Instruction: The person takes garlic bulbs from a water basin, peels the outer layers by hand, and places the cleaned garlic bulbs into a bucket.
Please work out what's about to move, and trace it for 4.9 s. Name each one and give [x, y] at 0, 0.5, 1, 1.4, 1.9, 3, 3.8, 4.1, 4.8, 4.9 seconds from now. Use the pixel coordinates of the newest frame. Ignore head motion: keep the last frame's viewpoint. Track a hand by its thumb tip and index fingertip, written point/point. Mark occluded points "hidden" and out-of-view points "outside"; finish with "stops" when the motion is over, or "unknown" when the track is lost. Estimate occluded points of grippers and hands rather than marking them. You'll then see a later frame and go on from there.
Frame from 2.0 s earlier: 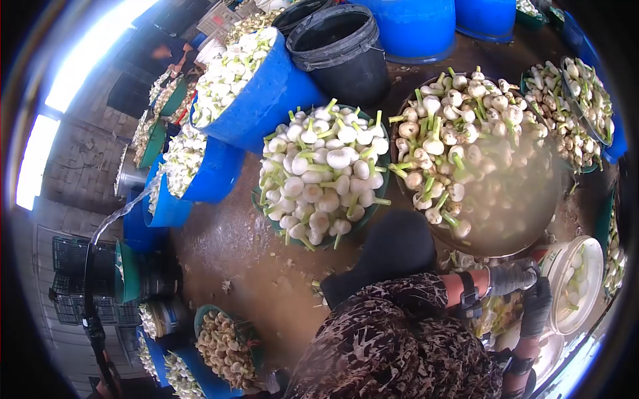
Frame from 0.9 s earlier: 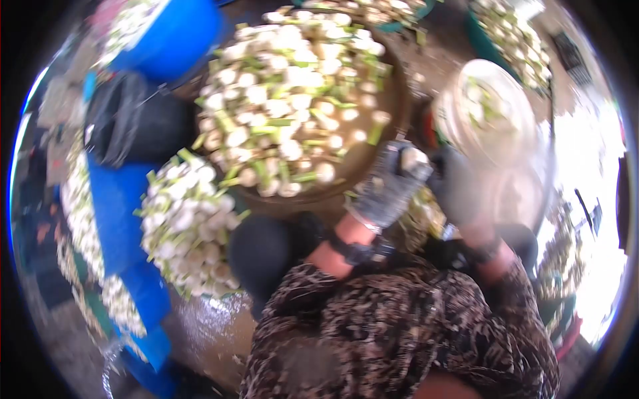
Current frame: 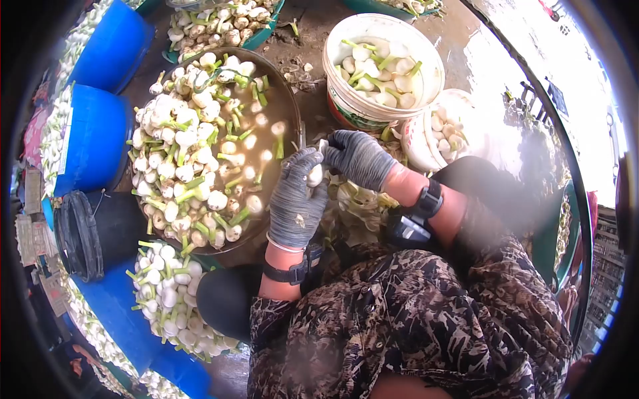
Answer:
white garlic bulb with green stem: [315, 174] [238, 167] [310, 179] [295, 163] [294, 165] [393, 127] [320, 195] [316, 184] [394, 122] [363, 133]
long black hose: [544, 100] [544, 100] [544, 100] [544, 100] [544, 100] [578, 134] [529, 120] [491, 63] [537, 95] [544, 106]
left hand: [321, 179]/[317, 155] [222, 167]/[240, 150] [271, 156]/[314, 156] [302, 172]/[293, 150] [290, 167]/[301, 158] [393, 126]/[394, 121] [315, 191]/[322, 185] [325, 188]/[323, 178] [400, 132]/[387, 115] [372, 146]/[354, 125]
right hand: [321, 150]/[328, 156] [345, 185]/[349, 173] [335, 189]/[323, 157] [333, 174]/[336, 159] [491, 155]/[490, 157] [490, 203]/[494, 201] [478, 178]/[476, 180] [464, 134]/[461, 137] [497, 167]/[498, 164] [498, 187]/[500, 184]

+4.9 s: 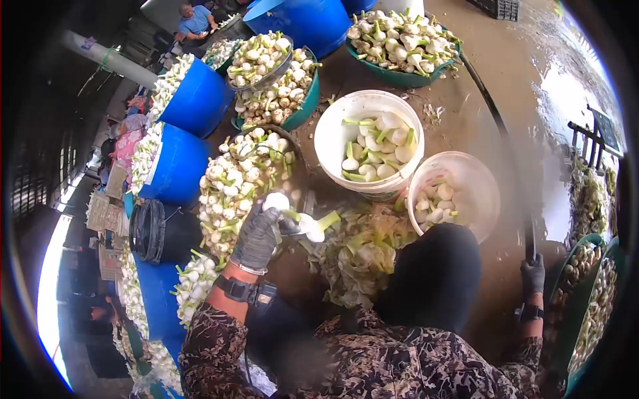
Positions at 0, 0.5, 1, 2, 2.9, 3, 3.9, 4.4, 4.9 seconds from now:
white garlic bulb with green stem: [277, 203] [249, 245] [268, 242] [298, 215] [250, 228] [261, 227] [268, 218] [269, 228] [264, 228]
long black hose: [505, 140] [477, 130] [479, 128] [409, 124] stops
left hand: [273, 212]/[279, 197] [247, 253]/[248, 237] [266, 246]/[268, 236] [289, 218]/[305, 211] [261, 238]/[252, 217] [260, 238]/[259, 219] [264, 224]/[267, 213] [266, 233]/[269, 221] [268, 233]/[268, 218]
right hand: [524, 262]/[528, 257] [488, 296]/[493, 294] [489, 251]/[500, 246] [441, 309]/[447, 309] [247, 242]/[258, 221] [256, 240]/[268, 220] [275, 222]/[274, 211] [284, 218]/[286, 216] [272, 227]/[272, 222]

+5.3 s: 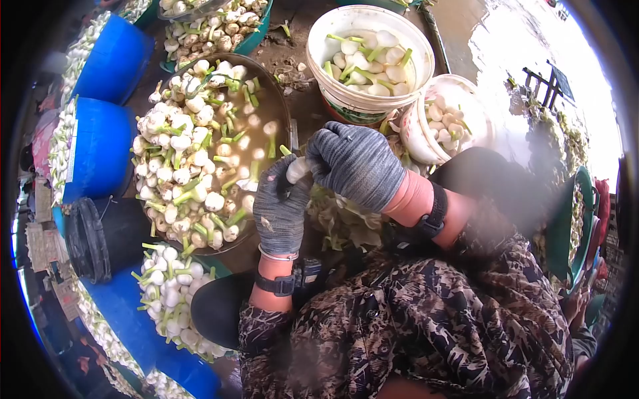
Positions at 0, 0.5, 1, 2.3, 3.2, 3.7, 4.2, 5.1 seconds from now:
white garlic bulb with green stem: [298, 170] [289, 179] [292, 192] [293, 180] [342, 212] [322, 190] hidden hidden
white garlic bulb with thick green stem: [271, 129] [271, 129] [271, 129] [271, 129] [271, 129] [271, 129] [271, 129] [301, 149]
left hand: [305, 177]/[292, 159] [277, 183]/[283, 153] [296, 205]/[296, 166] [256, 182]/[279, 171] [343, 228]/[340, 190] [315, 188]/[332, 178] [348, 203]/[340, 185] [261, 177]/[294, 165]
right hand: [318, 163]/[319, 153] [312, 164]/[306, 147] [310, 188]/[312, 178] [314, 188]/[316, 188] [337, 156]/[344, 152] [328, 223]/[324, 216] [436, 106]/[417, 109] [288, 128]/[287, 139]

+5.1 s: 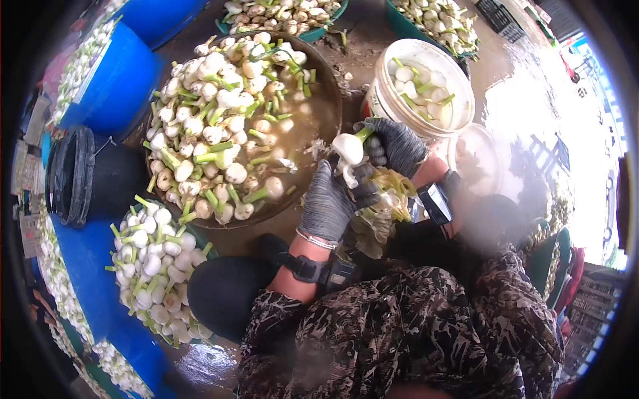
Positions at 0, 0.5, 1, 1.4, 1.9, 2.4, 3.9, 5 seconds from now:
white garlic bulb with thick green stem: [348, 148] [367, 166] [357, 168] [347, 169] [357, 188] [361, 200] [426, 98] hidden
left hand: [327, 157]/[359, 157] [390, 181]/[376, 161] [377, 183]/[370, 161] [373, 183]/[369, 153] [397, 206]/[385, 168] [389, 216]/[396, 168] [347, 173]/[355, 176] [340, 169]/[345, 160]
right hand: [365, 123]/[360, 132] [418, 175]/[419, 168] [408, 172]/[411, 169] [419, 172]/[421, 152] [401, 184]/[403, 178] [403, 176]/[403, 173] [446, 108]/[447, 105] [359, 177]/[359, 143]

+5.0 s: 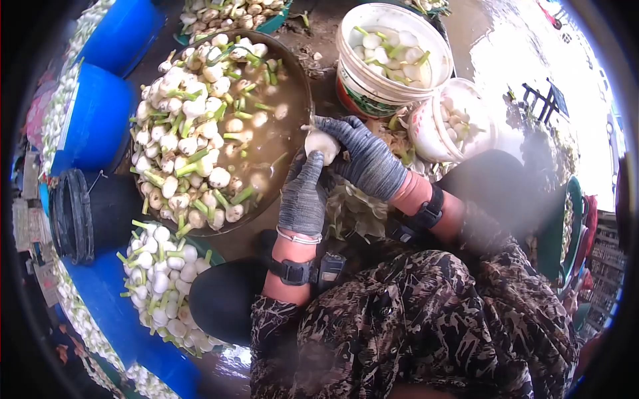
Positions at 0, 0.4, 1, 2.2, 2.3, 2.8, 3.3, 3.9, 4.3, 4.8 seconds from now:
white garlic bulb with green stem: [321, 146] [342, 144] [333, 152] [343, 164] [323, 156] [366, 118] hidden hidden hidden hidden
white garlic bulb with green stem: [281, 111] [281, 111] [281, 111] [281, 111] [281, 111] [281, 111] [281, 111] [276, 126] [319, 144] [337, 148]
left hand: [308, 153]/[315, 142] [342, 152]/[330, 134] [321, 155]/[331, 136] [342, 162]/[343, 129] [308, 150]/[320, 125] [350, 169]/[345, 146] [321, 169]/[317, 154] [276, 165]/[262, 155] [318, 153]/[317, 140] [339, 154]/[333, 139]
right hand: [329, 158]/[321, 122] [372, 144]/[376, 140] [381, 118]/[385, 107] [348, 165]/[345, 162] [354, 185]/[352, 179] [378, 101]/[384, 97] [437, 56]/[445, 45] [273, 134]/[271, 121] [333, 154]/[332, 128] [361, 139]/[364, 138]

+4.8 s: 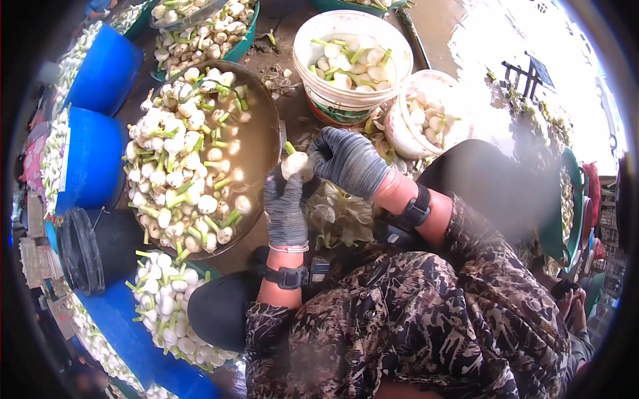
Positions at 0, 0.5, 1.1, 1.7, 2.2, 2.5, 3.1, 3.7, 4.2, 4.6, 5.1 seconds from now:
white garlic bulb with green stem: [297, 167] [294, 178] [301, 183] [278, 180] [390, 99] hidden hidden hidden hidden hidden hidden
white garlic bulb with green stem: [238, 175] [238, 175] [238, 175] [238, 175] [238, 175] [238, 175] [228, 165] [305, 163] [304, 167] [291, 173] [310, 181]
left hand: [296, 173]/[292, 158] [280, 180]/[297, 159] [319, 191]/[309, 164] [262, 176]/[278, 171] [321, 176]/[313, 158] [297, 182]/[294, 167] [221, 197]/[219, 186] [304, 163]/[298, 150] [308, 171]/[299, 155] [282, 179]/[288, 154] [322, 184]/[316, 162]
right hand: [315, 155]/[319, 153] [317, 169]/[303, 151] [313, 171]/[319, 165] [326, 207]/[325, 199] [376, 99]/[378, 97] [305, 126]/[307, 112] [227, 182]/[227, 164] [339, 158]/[335, 147] [324, 158]/[329, 155] [333, 147]/[330, 131] [323, 169]/[325, 162]

